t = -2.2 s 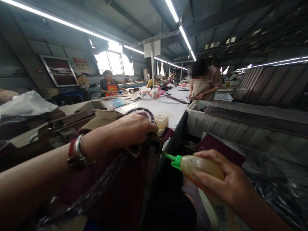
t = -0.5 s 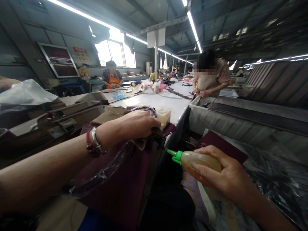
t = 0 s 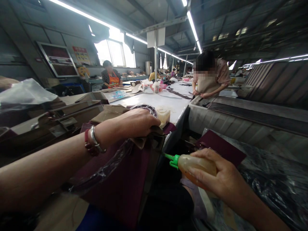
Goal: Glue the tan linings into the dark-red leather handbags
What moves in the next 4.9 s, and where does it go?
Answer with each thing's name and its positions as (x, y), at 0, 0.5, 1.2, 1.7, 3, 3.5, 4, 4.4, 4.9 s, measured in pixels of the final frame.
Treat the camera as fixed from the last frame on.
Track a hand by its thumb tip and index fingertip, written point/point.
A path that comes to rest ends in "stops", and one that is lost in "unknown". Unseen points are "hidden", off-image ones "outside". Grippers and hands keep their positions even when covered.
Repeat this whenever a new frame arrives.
glue squeeze bottle with green nozzle: (194, 167) (191, 177) (201, 166) (199, 172) (208, 161) (198, 171) (189, 176) (177, 169) (170, 165)
dark-red leather handbag with tan lining: (120, 167) (121, 166) (121, 168) (121, 169) (120, 169) (120, 168) (118, 167) (118, 150) (117, 152)
left hand: (152, 128)/(152, 130) (151, 128)/(152, 130) (150, 127)/(152, 131) (151, 127)/(152, 130) (149, 126)/(151, 130) (152, 127)/(152, 130) (149, 124)/(150, 127) (141, 126)/(144, 129) (143, 132)/(143, 135)
right hand: (192, 167)/(190, 160) (189, 177)/(186, 170) (198, 167)/(195, 159) (195, 171)/(191, 163) (204, 160)/(202, 152) (194, 174)/(191, 164) (186, 178)/(182, 170) (176, 170)/(175, 164) (170, 167)/(169, 162)

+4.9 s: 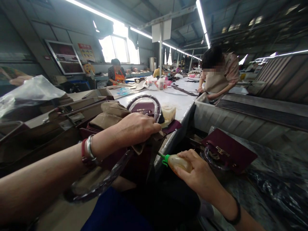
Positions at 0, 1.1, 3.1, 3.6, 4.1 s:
glue squeeze bottle with green nozzle: (177, 163) (170, 169) (170, 166) (170, 170) (171, 176)
dark-red leather handbag with tan lining: (124, 148) (121, 157) (119, 159) hidden hidden
left hand: (150, 129)/(150, 131) (134, 144)/(141, 147) (137, 149)/(141, 154) unknown
right hand: (177, 165)/(176, 160) (171, 169)/(171, 167) (169, 169)/(171, 168) (171, 172)/(172, 169) (171, 177)/(171, 172)

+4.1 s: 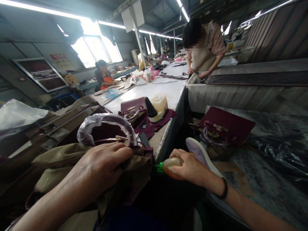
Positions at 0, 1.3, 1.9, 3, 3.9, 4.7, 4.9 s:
glue squeeze bottle with green nozzle: (171, 167) (182, 164) (182, 163) (176, 149) (178, 159) (177, 157) (176, 159)
dark-red leather handbag with tan lining: hidden (107, 182) (108, 184) (113, 172) (115, 173) (116, 171) (116, 171)
right hand: (172, 167)/(171, 163) (179, 162)/(179, 158) (180, 164)/(180, 159) (175, 150)/(175, 146) (179, 161)/(178, 156) (178, 159)/(176, 154) (177, 161)/(174, 157)

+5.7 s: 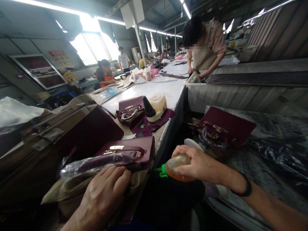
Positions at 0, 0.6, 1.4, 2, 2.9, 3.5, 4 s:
glue squeeze bottle with green nozzle: (178, 167) (176, 162) (179, 168) (183, 184) (181, 182) (183, 201) (181, 198)
dark-red leather handbag with tan lining: (108, 176) (109, 176) (109, 176) (109, 178) (110, 180) (109, 183) (107, 183)
left hand: (124, 180)/(131, 175) (121, 180)/(131, 174) (121, 180)/(131, 175) (122, 178)/(131, 177) (121, 176)/(128, 179) (120, 176)/(128, 180) (117, 179)/(128, 181)
right hand: (178, 169)/(174, 162) (177, 165)/(174, 159) (179, 172)/(176, 165) (180, 182)/(176, 173) (181, 188)/(173, 178) (183, 204)/(173, 194) (182, 198)/(171, 189)

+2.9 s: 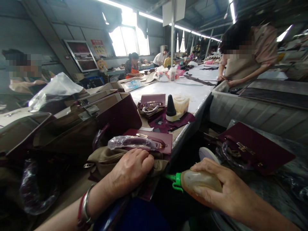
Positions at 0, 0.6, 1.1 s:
glue squeeze bottle with green nozzle: (199, 185) (202, 202) (201, 199)
right hand: (199, 191)/(191, 179) (203, 205)/(192, 193) (202, 199)/(191, 188)

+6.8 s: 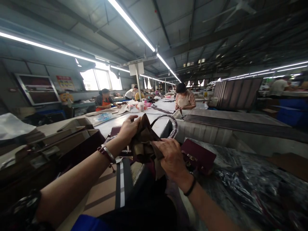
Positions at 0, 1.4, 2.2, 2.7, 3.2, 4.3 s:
dark-red leather handbag with tan lining: (147, 148) (114, 161) (113, 169) (108, 170) (114, 172) (116, 163)
left hand: (143, 116)/(139, 116) (129, 149)/(129, 140) (123, 151)/(123, 151) (124, 151)/(123, 149) (124, 152)/(121, 150) (128, 138)/(127, 136)

